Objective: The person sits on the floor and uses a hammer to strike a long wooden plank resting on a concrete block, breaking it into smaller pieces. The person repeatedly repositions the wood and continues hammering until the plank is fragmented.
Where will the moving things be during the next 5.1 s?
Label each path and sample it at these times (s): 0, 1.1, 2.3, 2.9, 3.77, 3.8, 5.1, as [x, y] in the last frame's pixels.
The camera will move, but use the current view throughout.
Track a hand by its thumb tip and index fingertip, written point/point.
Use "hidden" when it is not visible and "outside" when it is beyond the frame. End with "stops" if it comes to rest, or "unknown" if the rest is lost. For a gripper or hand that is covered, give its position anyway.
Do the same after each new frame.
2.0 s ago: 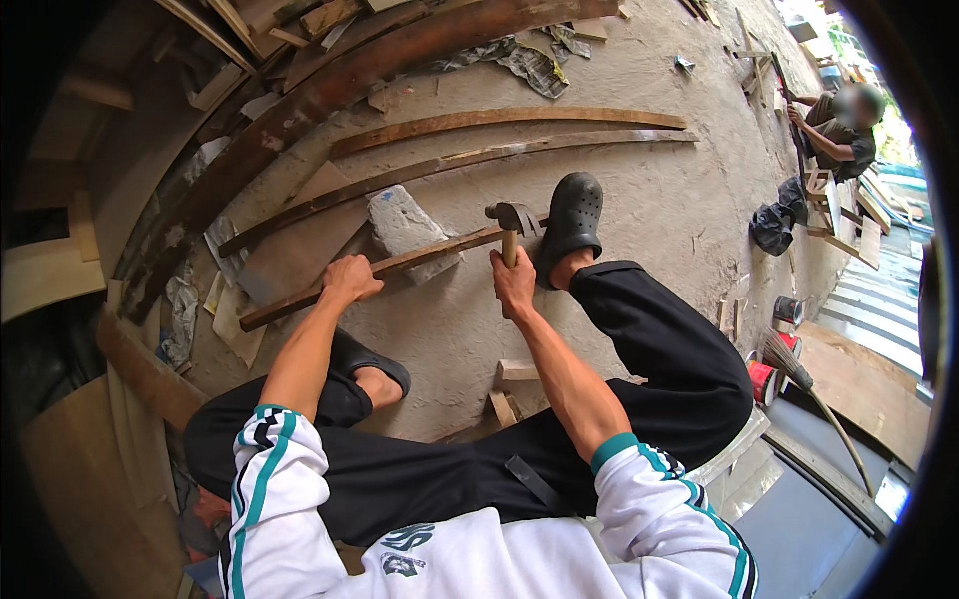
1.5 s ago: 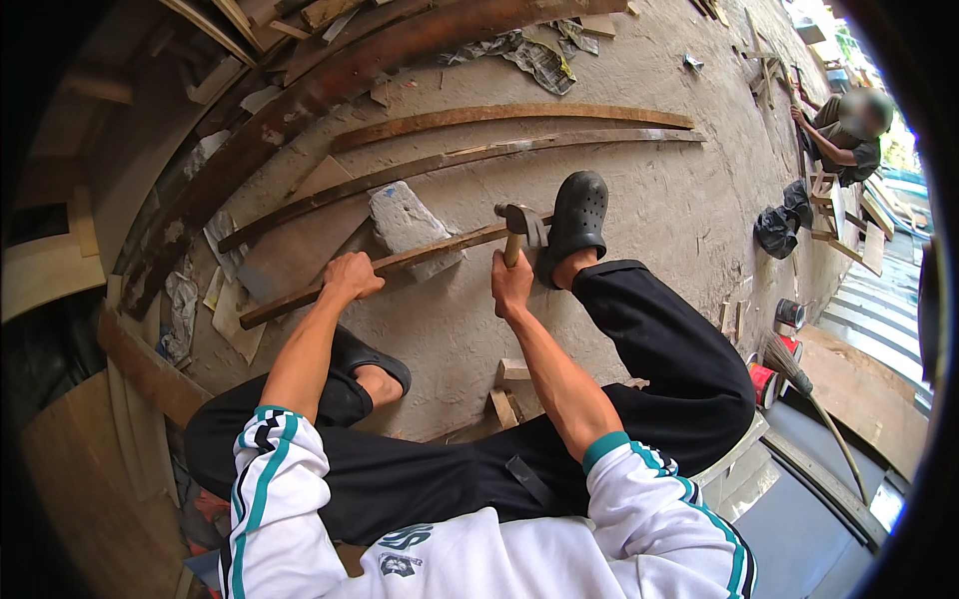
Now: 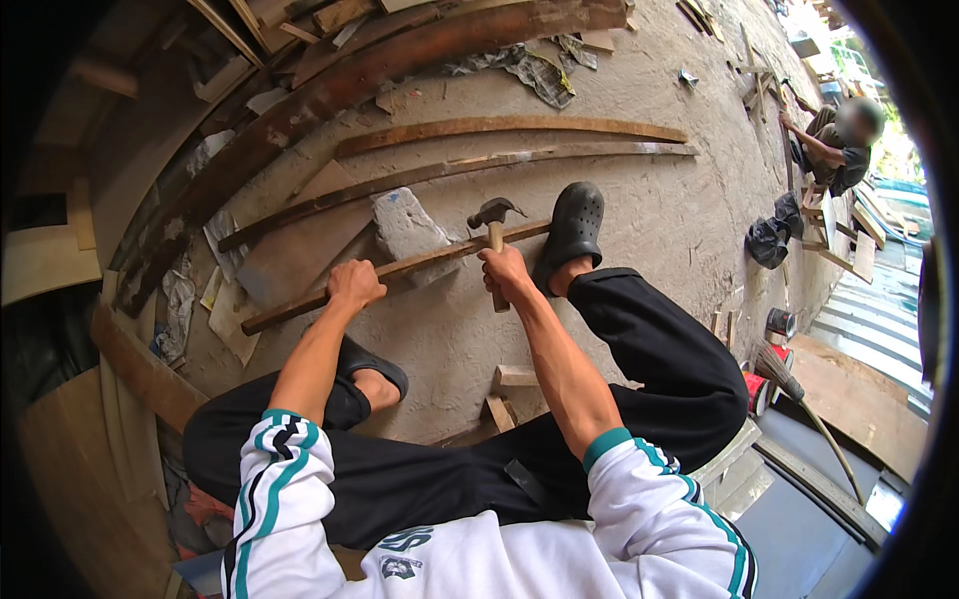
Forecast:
claw hammer with wooden handle: [496, 244] [529, 275] [513, 224] [498, 187] [515, 203] [517, 208] [526, 230]
left hand: [375, 289]/[367, 281] [388, 268]/[367, 259] [382, 268]/[377, 268] [382, 275]/[380, 275] [387, 287]/[381, 286] [387, 287]/[381, 285] [377, 277]/[373, 271]
right hand: [481, 254]/[486, 258] [510, 282]/[518, 290] [515, 241]/[523, 242] [492, 212]/[506, 215] [504, 224]/[511, 224] [504, 228]/[510, 226] [513, 243]/[522, 247]

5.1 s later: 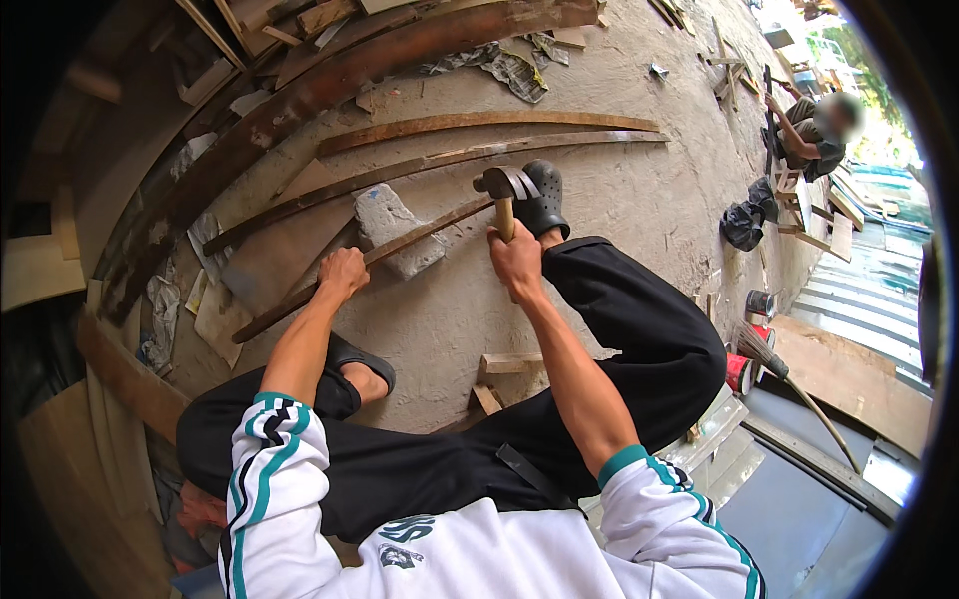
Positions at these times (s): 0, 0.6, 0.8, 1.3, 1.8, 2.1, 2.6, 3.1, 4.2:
claw hammer with wooden handle: [505, 219] [488, 241] [465, 269] [453, 269] [463, 280] [461, 291] [509, 249] [489, 276] [498, 271]
right hand: [493, 231]/[502, 235] [474, 245]/[488, 252] [457, 277]/[480, 277] [452, 282]/[473, 281] [464, 283]/[483, 280] [460, 298]/[481, 293] [496, 250]/[502, 271] [485, 271]/[486, 300] [490, 261]/[485, 286]

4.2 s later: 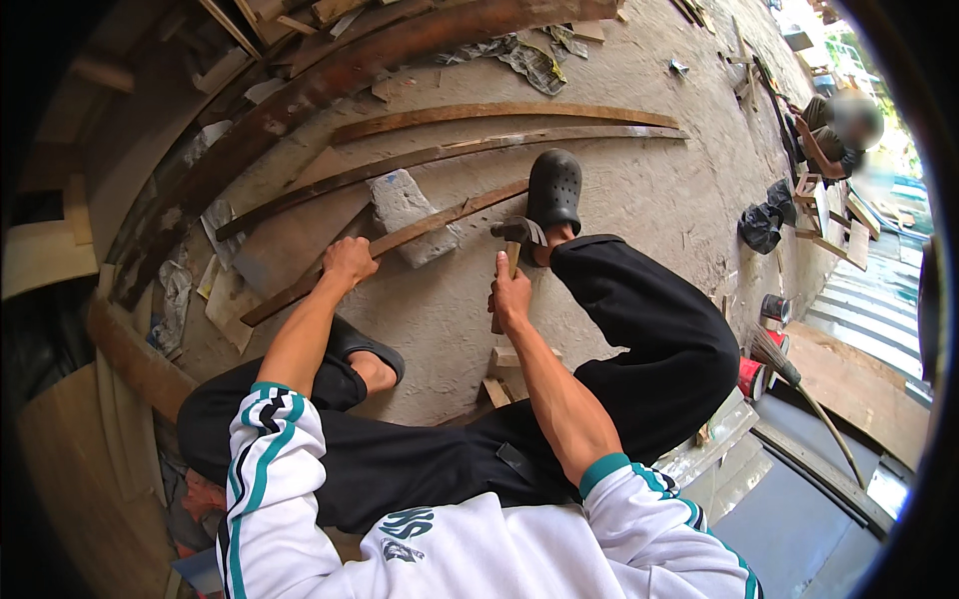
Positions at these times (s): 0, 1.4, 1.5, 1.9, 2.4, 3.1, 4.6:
claw hammer with wooden handle: [509, 262] [500, 203] [499, 218] [492, 236] [483, 230] [486, 198] [500, 189]
right hand: [500, 252]/[495, 277] [493, 209]/[505, 223] [490, 217]/[501, 229] [485, 234]/[493, 251] [480, 233]/[488, 252] [480, 204]/[488, 218] [495, 196]/[503, 216]

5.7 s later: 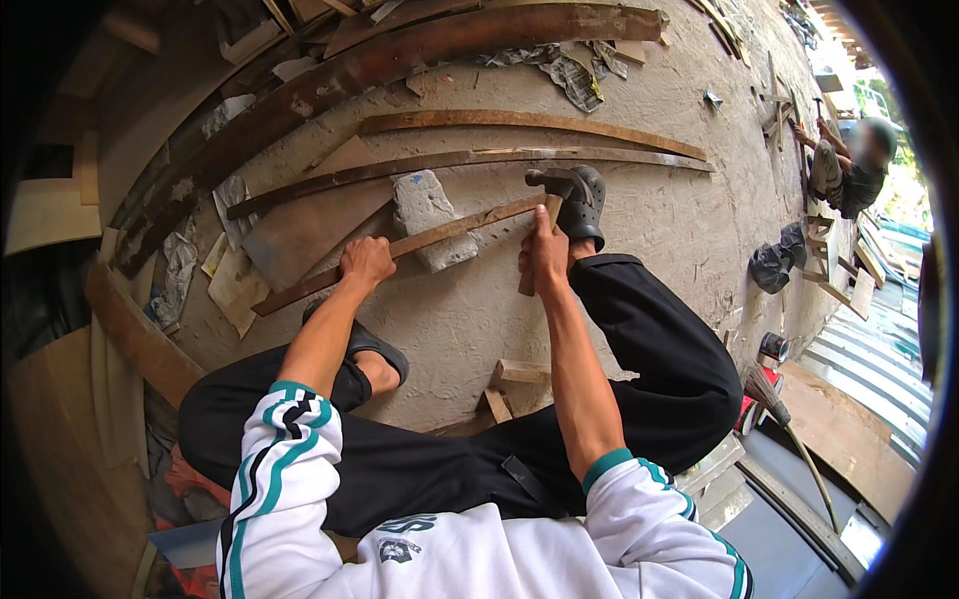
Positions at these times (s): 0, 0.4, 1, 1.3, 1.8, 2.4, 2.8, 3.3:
claw hammer with wooden handle: [548, 219] [547, 207] [521, 228] [517, 262] [497, 313] [458, 309] stops
long narrow wooden plank: [430, 237] [429, 238] [432, 236] [434, 233] [429, 229] [482, 244] [472, 184] [531, 222]
small metal nail: hidden hidden hidden hidden hidden [552, 237] [579, 255] [711, 289]
left hand: [383, 261]/[380, 252] [386, 259]/[381, 252] [389, 260]/[382, 252] [389, 261]/[380, 247] [410, 251]/[389, 239] [447, 272]/[422, 257] [432, 227]/[408, 215] [499, 250]/[465, 232]
right hand: [536, 209]/[530, 233] [528, 208]/[529, 230] [505, 229]/[512, 249] [504, 258]/[507, 284] [493, 318]/[498, 327] [550, 241]/[541, 245] [575, 263]/[568, 260] [693, 304]/[687, 307]

